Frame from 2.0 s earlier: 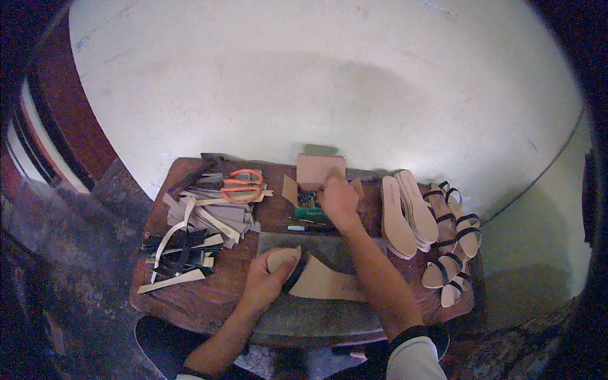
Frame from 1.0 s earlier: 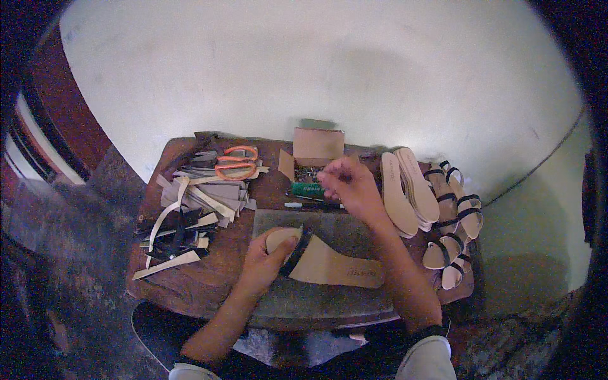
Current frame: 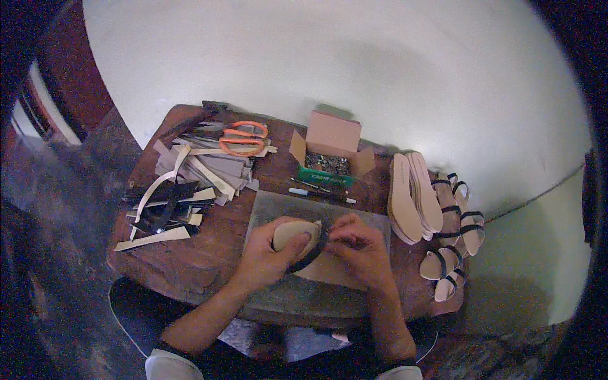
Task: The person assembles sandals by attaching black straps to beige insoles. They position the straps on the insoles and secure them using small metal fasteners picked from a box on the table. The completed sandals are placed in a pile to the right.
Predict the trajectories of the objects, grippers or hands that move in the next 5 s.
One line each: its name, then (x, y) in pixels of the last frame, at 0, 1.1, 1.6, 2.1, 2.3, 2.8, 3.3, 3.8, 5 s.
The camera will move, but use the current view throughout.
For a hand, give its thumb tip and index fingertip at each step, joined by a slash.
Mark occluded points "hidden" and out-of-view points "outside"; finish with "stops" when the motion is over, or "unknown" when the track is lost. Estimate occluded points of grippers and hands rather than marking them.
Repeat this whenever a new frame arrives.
small metal tack: (327, 234) (331, 236) hidden hidden hidden hidden (317, 233) (312, 230) (304, 233)
left hand: (308, 237)/(306, 229) (313, 240)/(313, 229) (316, 244)/(310, 229) (310, 245)/(307, 233) (310, 244)/(306, 234) (309, 245)/(306, 235) (309, 241)/(307, 234) (304, 236)/(303, 229) (289, 229)/(294, 224)
right hand: (327, 251)/(328, 238) (331, 244)/(333, 235) (325, 245)/(329, 229) (326, 245)/(327, 236) (326, 245)/(325, 238) (325, 245)/(327, 243) (319, 241)/(321, 233) (317, 247)/(319, 227) (332, 284)/(327, 246)

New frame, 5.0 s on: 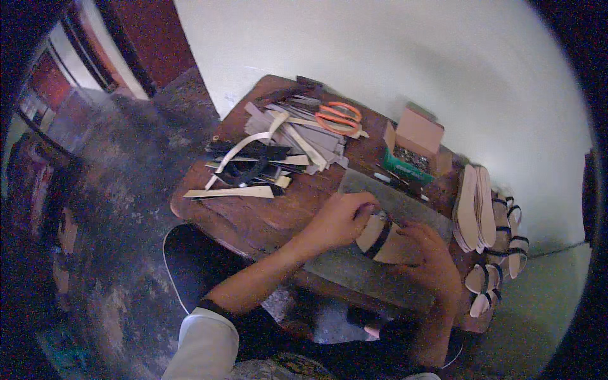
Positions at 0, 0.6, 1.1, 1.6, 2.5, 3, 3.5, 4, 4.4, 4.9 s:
black strap with cream underside: hidden hidden (250, 191) (316, 193) (449, 223) (446, 243) (431, 192) (432, 197) (428, 193) (393, 175)
left hand: (370, 210)/(374, 206) (291, 180)/(296, 169) (235, 176)/(235, 173) (303, 201)/(301, 189) (381, 292)/(377, 290) (369, 227)/(372, 205) (387, 242)/(392, 226) (383, 239)/(392, 228) (385, 241)/(393, 232) (375, 227)/(375, 222)
right hand: (396, 269)/(401, 232) (342, 190)/(342, 177) (264, 196)/(267, 187) (327, 190)/(328, 183) (469, 212)/(468, 215) (442, 225)/(438, 213) (411, 225)/(413, 221) (404, 235)/(411, 210) (404, 237)/(407, 213) (421, 163)/(424, 158)

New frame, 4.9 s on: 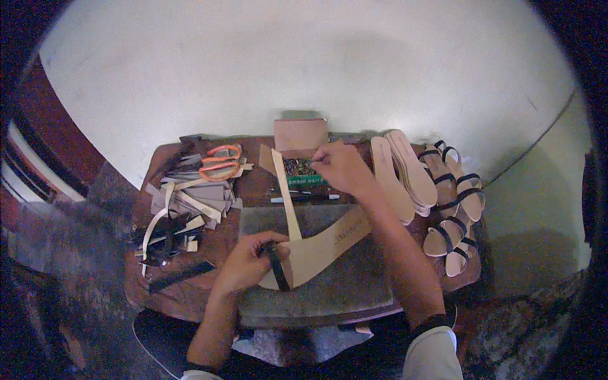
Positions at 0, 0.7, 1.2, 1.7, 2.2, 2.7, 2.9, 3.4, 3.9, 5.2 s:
beige insole with black toe strap: (320, 249) (317, 255) (321, 262) (320, 265) stops
black strap with cream underside: (286, 195) (287, 197) (301, 199) (300, 200) (301, 199) (302, 197) (301, 198) (300, 196) (303, 195) (322, 220)
small metal tack: hidden (309, 146) (336, 239) (321, 247) (309, 257) (313, 249) (311, 257) (309, 257) (308, 257) (302, 255)
left hand: (288, 252)/(290, 246) (290, 253)/(291, 247) (296, 258)/(297, 250) stops
right hand: (316, 166)/(319, 159) (307, 151)/(315, 150) (338, 244)/(340, 235) (329, 249)/(325, 244) (322, 258)/(318, 255) (321, 254)/(321, 247) (320, 259)/(319, 252) (317, 258)/(317, 238) (315, 260)/(316, 241) (312, 258)/(319, 250)

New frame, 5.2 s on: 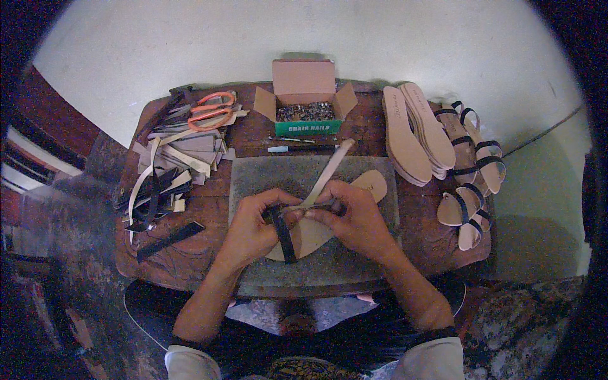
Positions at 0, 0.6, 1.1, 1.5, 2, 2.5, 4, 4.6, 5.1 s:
beige insole with black toe strap: (321, 226) (321, 226) (320, 225) (321, 226) (320, 225) (323, 225) (293, 163) (292, 150) (292, 145)
black strap with cream underside: (328, 173) (332, 182) (330, 164) (307, 144) (301, 145) (310, 149) (305, 179) (301, 171) (301, 184)
left hand: (301, 216)/(298, 206) (301, 215)/(298, 206) (300, 215)/(296, 206) (301, 215)/(298, 204) (300, 215)/(297, 203) (303, 214)/(299, 204) (264, 181)/(264, 162) (267, 180)/(261, 158) (278, 191)/(266, 159)
right hand: (315, 217)/(323, 207) (314, 214)/(322, 210) (312, 210)/(316, 201) (313, 207)/(316, 199) (312, 201)/(315, 185) (310, 194)/(312, 188) (335, 203)/(333, 182) (332, 184)/(332, 159) (327, 189)/(328, 162)

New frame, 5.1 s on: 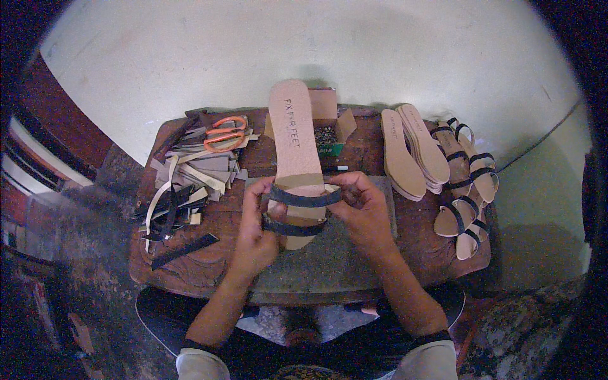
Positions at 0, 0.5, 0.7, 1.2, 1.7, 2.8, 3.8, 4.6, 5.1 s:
beige insole with black toe strap: (298, 166) (275, 203) (261, 220) (261, 224) (263, 224) (261, 217) (256, 204) stops
black strap with cream underside: (306, 200) (332, 229) (318, 236) (324, 232) (323, 229) (322, 226) (294, 210) (296, 215) (297, 215)
left hand: (286, 207)/(275, 179) (292, 237)/(291, 202) (298, 230)/(299, 208) (300, 225)/(301, 211) (301, 223)/(299, 206) (300, 219)/(298, 205) (277, 199)/(275, 196) stops
right hand: (330, 205)/(330, 181) (337, 211)/(332, 190) (326, 222)/(317, 207) (321, 217)/(318, 204) (320, 213)/(317, 204) (318, 210)/(316, 201) (327, 135)/(327, 130) (312, 137)/(313, 131) (308, 135)/(316, 127)

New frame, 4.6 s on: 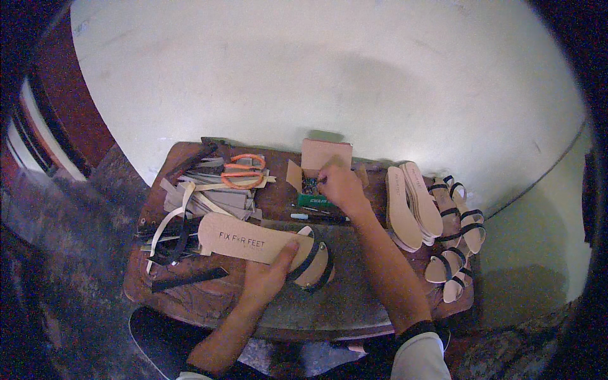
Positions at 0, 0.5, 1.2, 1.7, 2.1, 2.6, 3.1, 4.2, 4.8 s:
beige insole with black toe strap: (271, 246) (270, 247) (277, 251) (281, 253) (284, 254) (281, 253) (280, 253) (279, 257) (280, 261)
black strap with cream underside: (309, 258) (310, 259) (319, 262) (324, 266) (330, 268) (328, 268) (327, 268) (328, 273) (328, 275)
small metal tack: hidden (322, 177) (349, 236) (333, 255) hidden hidden hidden hidden hidden
left hand: (294, 244)/(292, 238) (295, 245)/(291, 238) (304, 249)/(298, 241) (307, 254)/(301, 244) (310, 257)/(307, 247) (308, 257)/(305, 247) unknown
right hand: (322, 185)/(323, 179) (320, 183)/(327, 176) (356, 242)/(356, 234) (335, 262)/(334, 253) (326, 264)/(326, 256) (323, 263)/(324, 256) (323, 261)/(323, 255) (320, 263)/(326, 253) (318, 263)/(325, 259)

